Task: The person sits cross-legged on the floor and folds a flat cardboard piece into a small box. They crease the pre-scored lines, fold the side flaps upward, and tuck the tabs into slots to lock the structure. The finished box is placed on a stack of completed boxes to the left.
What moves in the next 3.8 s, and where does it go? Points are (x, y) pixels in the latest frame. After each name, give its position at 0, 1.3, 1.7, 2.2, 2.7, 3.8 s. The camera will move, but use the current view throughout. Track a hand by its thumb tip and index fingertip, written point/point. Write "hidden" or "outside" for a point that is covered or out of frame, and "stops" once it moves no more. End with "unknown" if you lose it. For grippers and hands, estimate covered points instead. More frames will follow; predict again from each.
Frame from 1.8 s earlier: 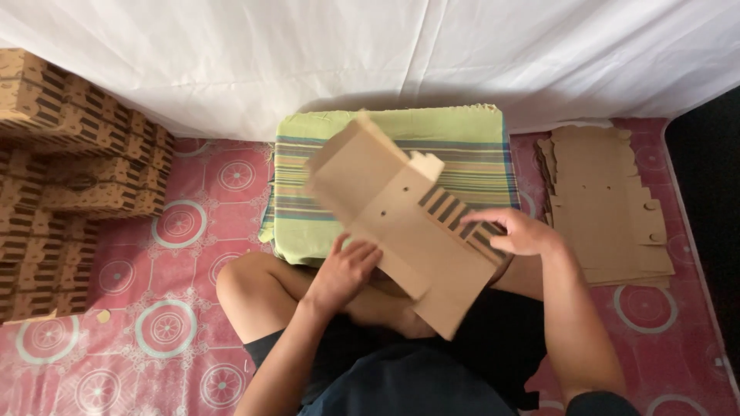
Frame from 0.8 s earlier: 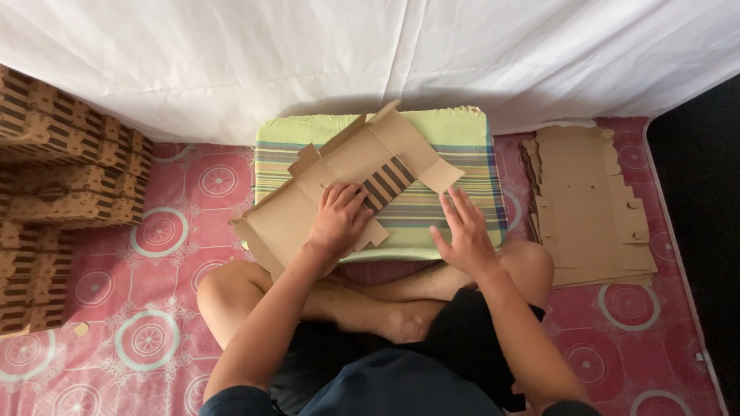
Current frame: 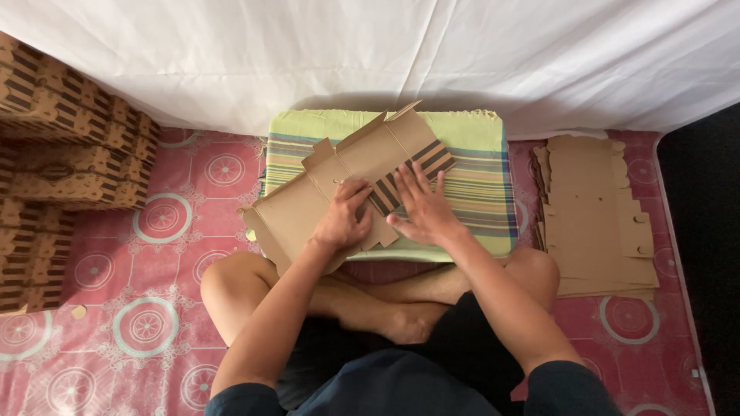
left hand: (370, 211)/(371, 189) (365, 204)/(368, 187) (365, 207)/(368, 189) (365, 201)/(369, 189) (373, 204)/(366, 188) (384, 256)/(367, 222)
right hand: (382, 215)/(397, 177) (374, 246)/(371, 201) (448, 153)/(478, 125) (376, 213)/(396, 174) (437, 158)/(460, 123) (431, 195)/(444, 175)

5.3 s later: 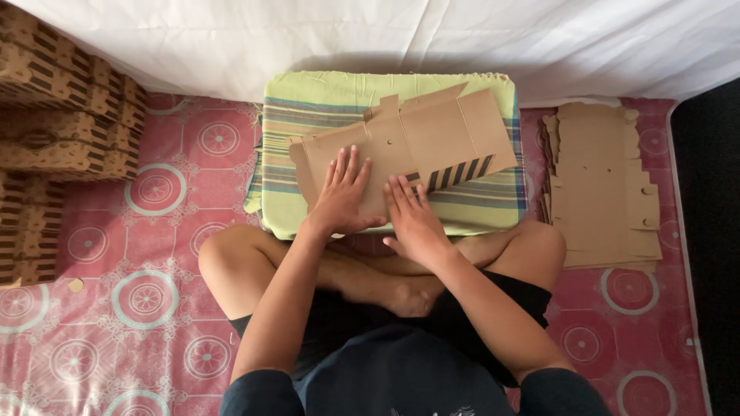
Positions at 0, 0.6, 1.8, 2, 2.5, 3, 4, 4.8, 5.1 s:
brown cardboard box blank with striped flaps: (399, 155) (398, 156) (398, 156) (397, 154) (398, 155) (398, 158) (415, 146) (437, 120) (436, 122)
left hand: (384, 226)/(366, 162) (385, 228)/(365, 163) (385, 229)/(365, 164) (383, 229)/(365, 164) (384, 227)/(364, 163) (379, 242)/(368, 172) (378, 204)/(373, 202) (383, 214)/(377, 189) (374, 203)/(372, 183)
right hand: (388, 244)/(387, 188) (377, 235)/(376, 166) (385, 251)/(387, 182) (383, 240)/(381, 170) (382, 253)/(391, 189) (389, 265)/(393, 211) (434, 231)/(465, 192) (393, 222)/(420, 169) (383, 229)/(409, 175)

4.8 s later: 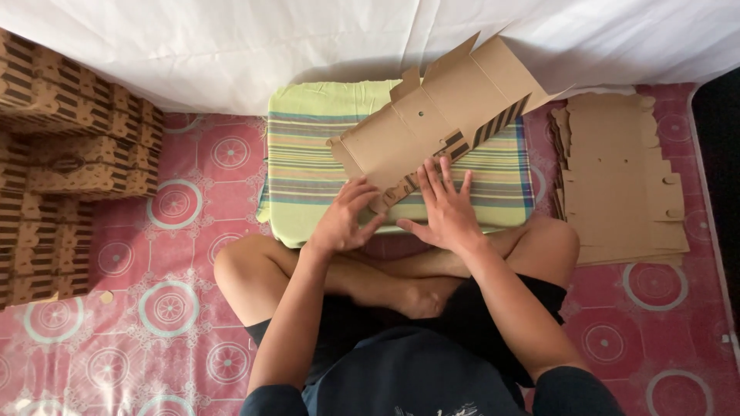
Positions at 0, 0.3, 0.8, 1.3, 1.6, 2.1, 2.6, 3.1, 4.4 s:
left hand: (385, 218)/(379, 193) (376, 208)/(373, 188) (371, 203)/(375, 192) (371, 203)/(373, 189) (370, 203)/(373, 190) (370, 203)/(373, 191) (368, 202)/(371, 190) (369, 201)/(371, 189) (381, 259)/(370, 240)
right hand: (396, 225)/(421, 170) (386, 232)/(410, 178) (355, 280)/(369, 216) (405, 207)/(427, 162) (368, 234)/(399, 179) (381, 252)/(383, 218) (368, 237)/(394, 179) (396, 216)/(407, 171) (539, 142)/(553, 124)

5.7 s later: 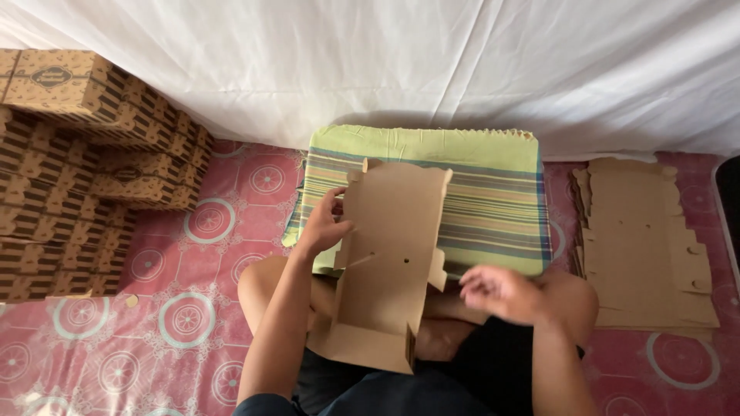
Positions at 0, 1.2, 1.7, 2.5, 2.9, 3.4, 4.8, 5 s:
brown cardboard box blank with striped flaps: (384, 263) (395, 280) (398, 279) (418, 258) (417, 263) (429, 264) (423, 252) (424, 254)
left hand: (349, 228)/(346, 192) (353, 221)/(353, 208) (352, 222)/(356, 215) (381, 223)/(370, 208) (469, 259)/(468, 257) (438, 238)/(430, 238) (418, 224)/(382, 195) (420, 228)/(388, 201)
right hand: (469, 299)/(462, 276) (459, 228)/(463, 211) (459, 229)/(463, 222) (463, 234)/(463, 233) (449, 253)/(447, 262) (463, 248)/(464, 251) (444, 226)/(448, 215) (429, 216)/(428, 225)

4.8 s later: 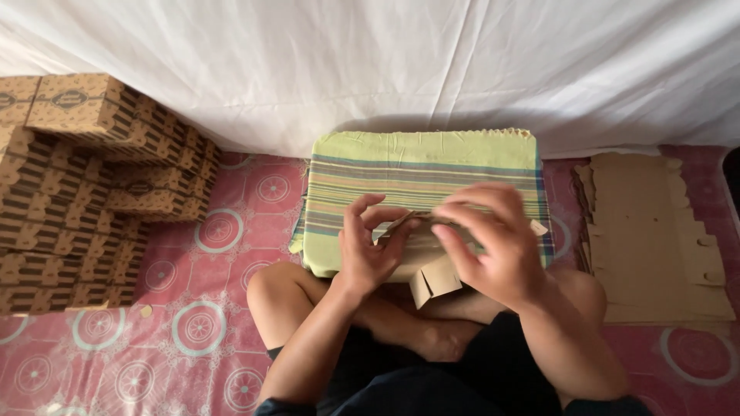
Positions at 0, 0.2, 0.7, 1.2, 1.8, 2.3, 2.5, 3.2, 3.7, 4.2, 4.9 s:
brown cardboard box blank with striped flaps: (422, 251) (422, 252) (419, 249) (413, 244) (406, 242) (392, 198) (393, 201) (412, 209) (417, 207) (414, 202) (414, 200)
left hand: (414, 222)/(378, 195) (415, 226)/(383, 200) (405, 217)/(373, 193) (398, 211)/(359, 186) (375, 203)/(334, 182) (354, 119)/(304, 102) (301, 217)/(298, 208) (388, 296)/(385, 306) (390, 296)/(383, 291) (416, 283)/(402, 276) (448, 274)/(450, 255)
right hand: (434, 221)/(437, 209) (420, 211)/(419, 220) (435, 200)/(436, 204) (458, 194)/(458, 198) (483, 191)/(487, 193) (506, 189)/(517, 173) (505, 262)/(500, 260) (453, 294)/(453, 295) (460, 287)/(463, 282) (469, 260)/(478, 249) (460, 268)/(468, 246)

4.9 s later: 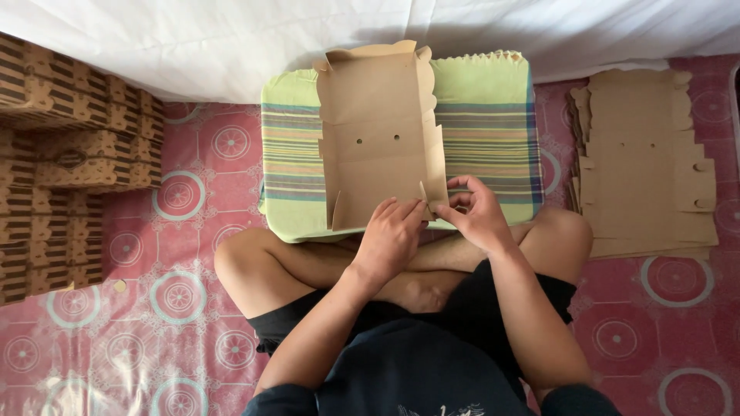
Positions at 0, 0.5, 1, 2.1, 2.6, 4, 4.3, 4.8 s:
brown cardboard box blank with striped flaps: (380, 141) (380, 143) (381, 142) (383, 145) (383, 146) (418, 126) (414, 127) (412, 127)
left hand: (424, 222)/(424, 201) (420, 222)/(429, 202) (425, 225)/(431, 201) (440, 227)/(433, 215) (430, 222)/(429, 205) (398, 221)/(384, 203) (400, 221)/(381, 203) (404, 215)/(383, 205)
right hand: (438, 213)/(445, 188) (435, 214)/(443, 191) (445, 211)/(453, 199) (445, 218)/(454, 202) (430, 222)/(444, 205) (418, 215)/(417, 206) stops

